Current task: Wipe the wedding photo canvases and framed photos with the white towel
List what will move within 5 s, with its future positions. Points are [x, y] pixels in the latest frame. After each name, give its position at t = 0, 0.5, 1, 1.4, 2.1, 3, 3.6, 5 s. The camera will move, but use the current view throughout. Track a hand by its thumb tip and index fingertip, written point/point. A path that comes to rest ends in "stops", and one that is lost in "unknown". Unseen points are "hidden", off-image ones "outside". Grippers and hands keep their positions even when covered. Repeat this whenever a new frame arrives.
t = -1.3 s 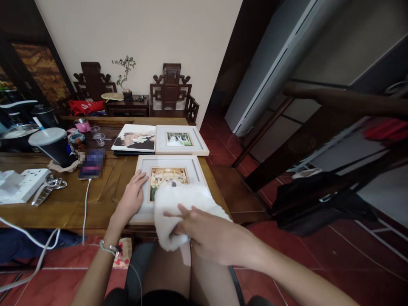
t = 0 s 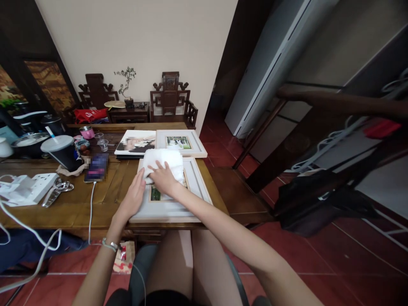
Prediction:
white folded towel: [164, 167] [189, 200] [180, 202] [215, 180] [185, 159] [203, 163] [206, 202] [194, 189]
left hand: [145, 180]/[145, 168] [148, 183]/[150, 177] stops
right hand: [155, 181]/[149, 178] [188, 221]/[180, 228] [176, 227]/[165, 227] [214, 195]/[200, 195] [179, 167]/[173, 169] [203, 177]/[190, 174] [229, 222]/[201, 223] [206, 213]/[183, 212]

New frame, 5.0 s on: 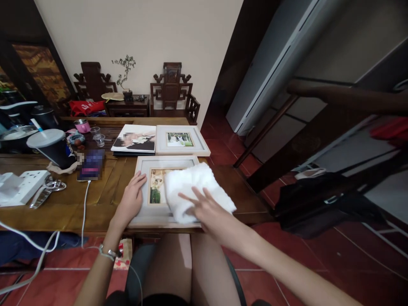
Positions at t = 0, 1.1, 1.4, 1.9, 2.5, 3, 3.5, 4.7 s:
white folded towel: [197, 192] [199, 208] [187, 190] [195, 184] [190, 161] [196, 219] [176, 158] [171, 200]
left hand: [141, 188]/[150, 178] [141, 187]/[150, 178] [141, 188]/[150, 178] [141, 187]/[150, 178] [141, 188]/[150, 179] [141, 188]/[150, 178] [141, 188]/[150, 179] [141, 181]/[142, 170]
right hand: [210, 219]/[184, 216] [209, 231]/[181, 227] [197, 213]/[172, 205] [201, 206]/[180, 202] [192, 181]/[174, 174] [215, 252]/[179, 254] [176, 176]/[162, 171] [170, 222]/[155, 220]

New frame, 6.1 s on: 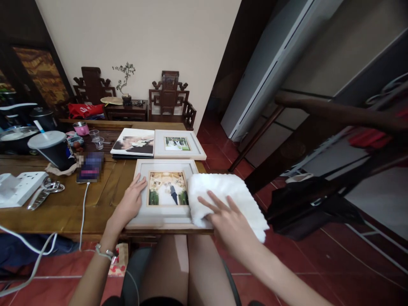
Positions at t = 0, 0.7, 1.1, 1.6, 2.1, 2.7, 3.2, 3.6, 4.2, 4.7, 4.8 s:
white folded towel: [224, 202] [158, 162] [198, 163] [216, 211] [185, 165] [188, 195] [187, 191] [174, 193] [164, 196] [180, 208] [167, 207]
left hand: [138, 193]/[149, 182] [138, 193]/[151, 182] [138, 193]/[149, 181] [139, 192]/[149, 183] [139, 192]/[150, 183] [140, 191]/[148, 181] [143, 189]/[148, 180] [146, 187]/[148, 176] [142, 183]/[142, 172] [141, 188]/[147, 177] [140, 188]/[147, 177]
right hand: [217, 221]/[203, 224] [156, 173]/[150, 173] [190, 172]/[183, 176] [231, 228]/[207, 235] [187, 181]/[174, 176] [195, 219]/[171, 206] [192, 210]/[169, 206] [175, 214]/[155, 207] [164, 222]/[146, 216] [180, 238]/[158, 234] [171, 238]/[149, 233]

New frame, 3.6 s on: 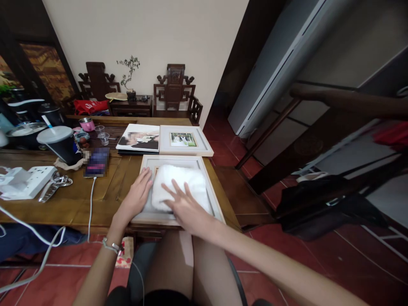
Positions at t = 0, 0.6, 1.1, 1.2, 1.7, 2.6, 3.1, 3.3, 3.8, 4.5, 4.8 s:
white folded towel: [180, 189] [170, 192] [186, 204] [173, 203] [223, 192] [201, 158] [221, 218] [205, 160] [201, 184] [194, 162] [205, 201]
right hand: [181, 211]/[160, 203] [170, 218]/[152, 212] [187, 235]/[164, 229] [177, 234]/[155, 228] [229, 217]/[206, 215] [200, 169]/[188, 170] [247, 243]/[212, 243] [227, 184]/[201, 181] [205, 205]/[185, 202] [191, 178]/[177, 172] [213, 225]/[183, 224]

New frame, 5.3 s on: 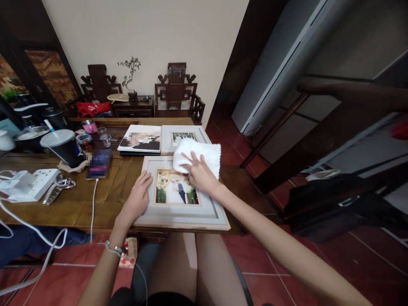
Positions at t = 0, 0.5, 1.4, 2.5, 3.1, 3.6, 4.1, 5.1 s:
white folded towel: [198, 159] [198, 221] [184, 212] [224, 198] [227, 208] [184, 206] [203, 159] [229, 209]
right hand: [193, 177]/[178, 168] [213, 251]/[179, 253] [197, 234]/[165, 236] [224, 220]/[203, 222] [230, 234]/[202, 228] [177, 235]/[166, 228] [201, 176]/[187, 172] [238, 238]/[208, 233]

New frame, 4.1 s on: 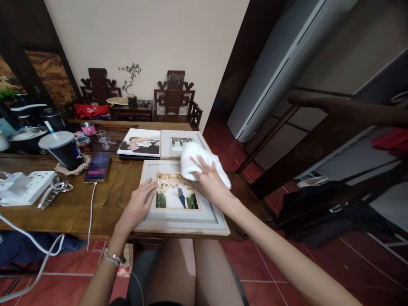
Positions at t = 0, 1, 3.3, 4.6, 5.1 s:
white folded towel: [204, 165] [230, 215] [224, 203] stops
framed wedding photo with golden backdrop: [177, 192] [177, 192] hidden [186, 146] [185, 144]
left hand: [155, 192]/[161, 185] [146, 191]/[149, 178] [180, 142]/[182, 143] unknown
right hand: [201, 181]/[188, 177] [239, 244]/[209, 240] unknown

